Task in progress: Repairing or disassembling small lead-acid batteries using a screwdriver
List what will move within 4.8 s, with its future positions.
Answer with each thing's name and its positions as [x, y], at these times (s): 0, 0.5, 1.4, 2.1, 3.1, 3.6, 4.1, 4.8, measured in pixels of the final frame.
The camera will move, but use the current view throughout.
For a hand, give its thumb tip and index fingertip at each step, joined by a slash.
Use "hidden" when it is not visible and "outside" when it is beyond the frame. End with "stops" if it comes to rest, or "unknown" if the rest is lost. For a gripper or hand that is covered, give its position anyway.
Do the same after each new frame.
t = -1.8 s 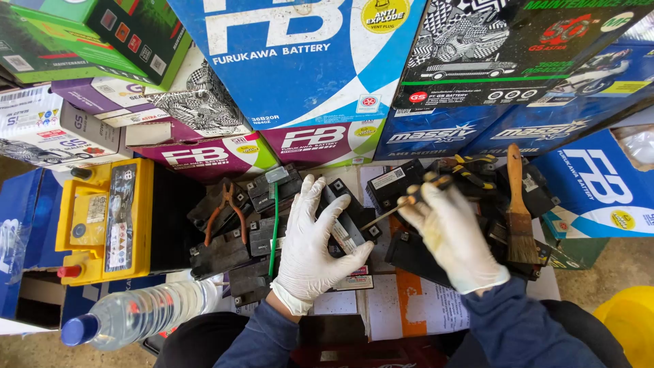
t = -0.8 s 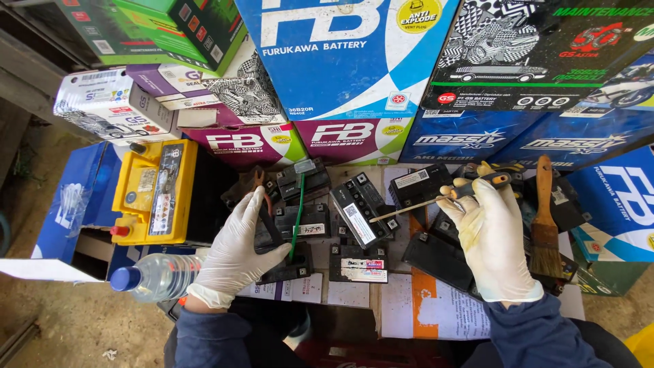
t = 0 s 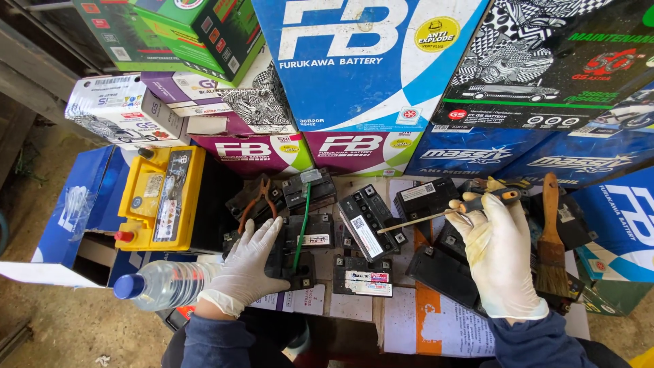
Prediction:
screwdriver with black and orange handle: [458, 210] [467, 206] [469, 215] [455, 220] [449, 223] [444, 216] [414, 216] [417, 207]
left hand: [288, 289]/[280, 219] [368, 267]/[327, 188] [380, 262]/[366, 192] [381, 264]/[364, 187] [382, 265]/[362, 184] [380, 265]/[347, 178] [370, 259]/[346, 175] [377, 264]/[354, 181]
right hand: [488, 199]/[485, 193] [499, 193]/[497, 187] [482, 197]/[480, 177] [462, 204]/[460, 184] [459, 206]/[455, 185] [433, 212]/[428, 189] [405, 212]/[397, 193] [408, 199]/[398, 183]

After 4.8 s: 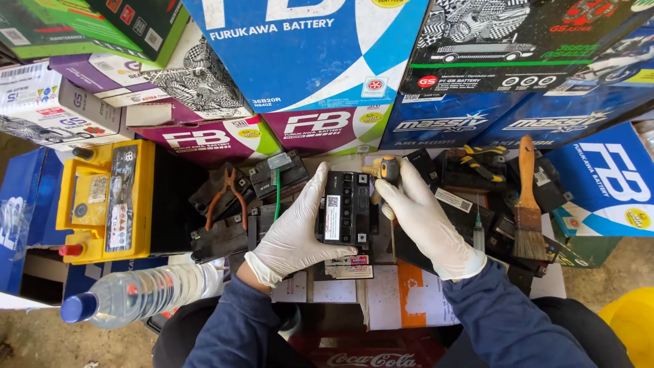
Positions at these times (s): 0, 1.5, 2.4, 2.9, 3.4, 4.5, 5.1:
screwdriver with black and orange handle: [390, 189] [402, 189] [391, 192] [365, 206] hidden [417, 193] [419, 194]
small black battery with white QR label and open cell holes: [345, 210] [346, 205] [230, 164] [262, 169] [334, 198] [338, 207] [338, 203]
left hand: [353, 253]/[322, 166] [344, 237]/[320, 167] [251, 193]/[185, 148] [281, 198]/[230, 151] [330, 224]/[308, 176] [336, 237]/[322, 176] [324, 232]/[298, 162]
right hand: [380, 182]/[369, 164] [391, 187]/[380, 171] [374, 200]/[372, 183] [352, 240]/[345, 188] [364, 220]/[368, 202] [405, 178]/[413, 153] [404, 188]/[410, 161]

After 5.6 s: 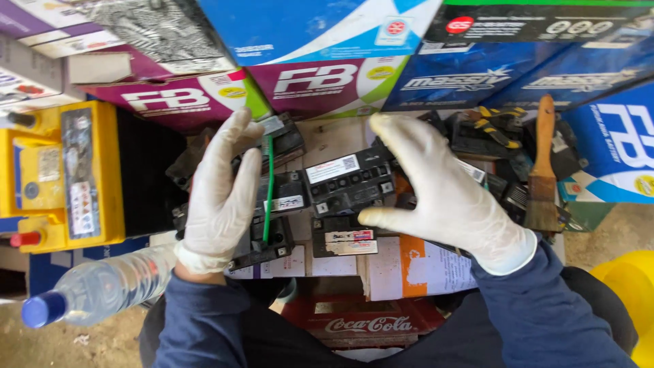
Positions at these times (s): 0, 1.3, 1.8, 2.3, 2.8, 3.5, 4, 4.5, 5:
small black battery with white QR label and open cell holes: [349, 182] [462, 150] [475, 141] [433, 153] [433, 148] [373, 179] [362, 183] [352, 180] [352, 180]
left hand: [255, 157]/[244, 114] [322, 218]/[338, 173] [317, 183]/[333, 155] [315, 149]/[321, 151] [314, 146]/[317, 146] [307, 165]/[310, 155] [315, 197]/[320, 181] [333, 200]/[340, 187] [331, 199]/[338, 187]
right hand: [363, 220]/[374, 121] [436, 188]/[484, 124] [446, 176]/[506, 114] [410, 186]/[450, 123] [411, 183]/[453, 119] [370, 214]/[384, 148] [358, 218]/[372, 152] [374, 224]/[379, 139] [384, 216]/[380, 154]

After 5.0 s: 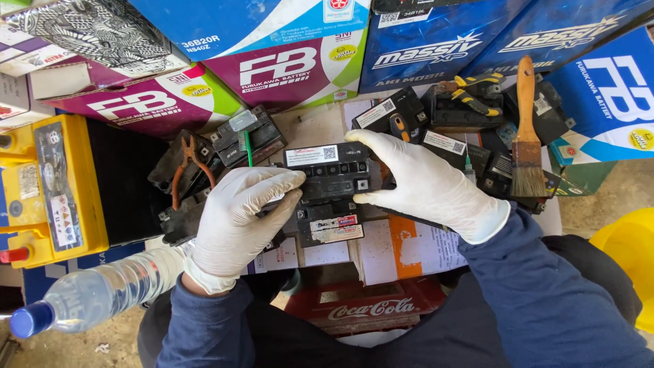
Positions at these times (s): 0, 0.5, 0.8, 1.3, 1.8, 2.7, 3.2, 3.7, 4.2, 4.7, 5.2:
left hand: [297, 190]/[299, 177] [292, 191]/[297, 178] [291, 190]/[296, 180] [285, 190]/[288, 172] [274, 193]/[279, 170] [274, 193]/[276, 168] [269, 190]/[277, 169] [273, 190]/[281, 170] [273, 190]/[281, 168] [273, 190]/[281, 168] [272, 191]/[270, 157]
right hand: [357, 201]/[346, 140] [386, 173]/[386, 174] [373, 173]/[373, 179] [362, 170]/[367, 183] [362, 169]/[368, 179] [359, 172]/[366, 181] [357, 173]/[365, 175] [361, 183]/[348, 176] [356, 184]/[347, 176] [355, 185]/[346, 177] [334, 174]/[323, 148]

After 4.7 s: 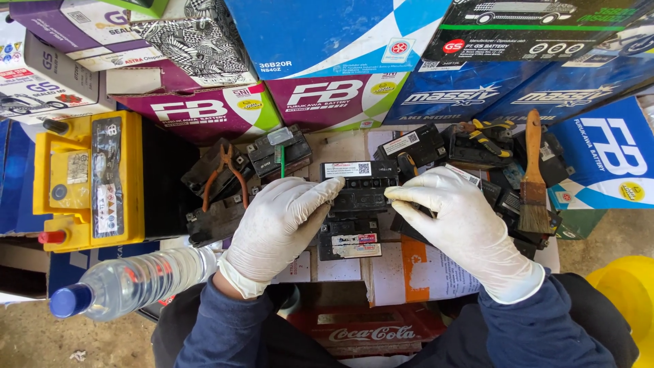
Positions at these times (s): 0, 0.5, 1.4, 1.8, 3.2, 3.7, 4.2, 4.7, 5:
screwdriver with black and orange handle: [409, 167] [409, 167] [435, 164] [525, 156] [365, 190] [407, 175] [421, 170] [409, 176] [395, 179]
left hand: [325, 200]/[340, 179] [323, 200]/[334, 169] [311, 192]/[322, 167] [309, 193]/[324, 165] [312, 194]/[325, 164] [317, 197]/[328, 169] [326, 200]/[337, 169] [321, 204]/[331, 165] [320, 203]/[331, 164]
right hand: [395, 203]/[389, 195] [387, 190]/[381, 166] [431, 164]/[431, 137] [569, 146]/[596, 98] [362, 205]/[378, 150] [414, 191]/[453, 124] [430, 184]/[485, 118] [417, 186]/[460, 124] [399, 193]/[430, 133]

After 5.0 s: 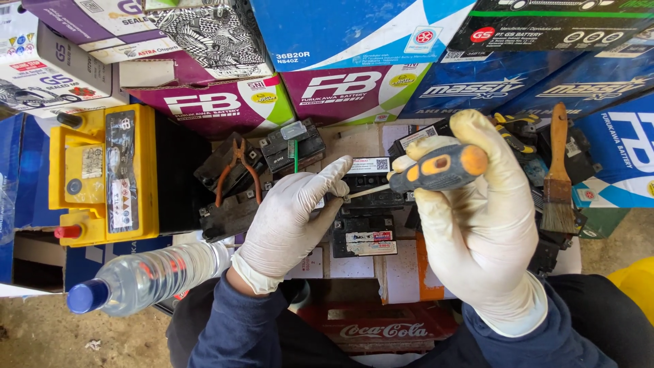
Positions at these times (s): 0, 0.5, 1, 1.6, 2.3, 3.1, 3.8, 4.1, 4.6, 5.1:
screwdriver with black and orange handle: [419, 176] [403, 177] [369, 156] [357, 176] [360, 183] [364, 179] [433, 139] [438, 135] [449, 159] [482, 176]
left hand: [335, 199]/[348, 159] [341, 198]/[345, 152] [334, 197]/[340, 151] [344, 218]/[346, 151] [350, 210]/[349, 152] [347, 212]/[349, 152] [340, 202]/[345, 201] [344, 202]/[349, 197] stops
right hand: [424, 191]/[461, 126] [408, 192]/[433, 127] [371, 175]/[392, 102] [355, 193]/[361, 146] [344, 204]/[354, 158] [348, 191]/[368, 142] [414, 152]/[472, 66] [414, 148]/[478, 59] [418, 165]/[467, 120] [482, 164]/[531, 148]

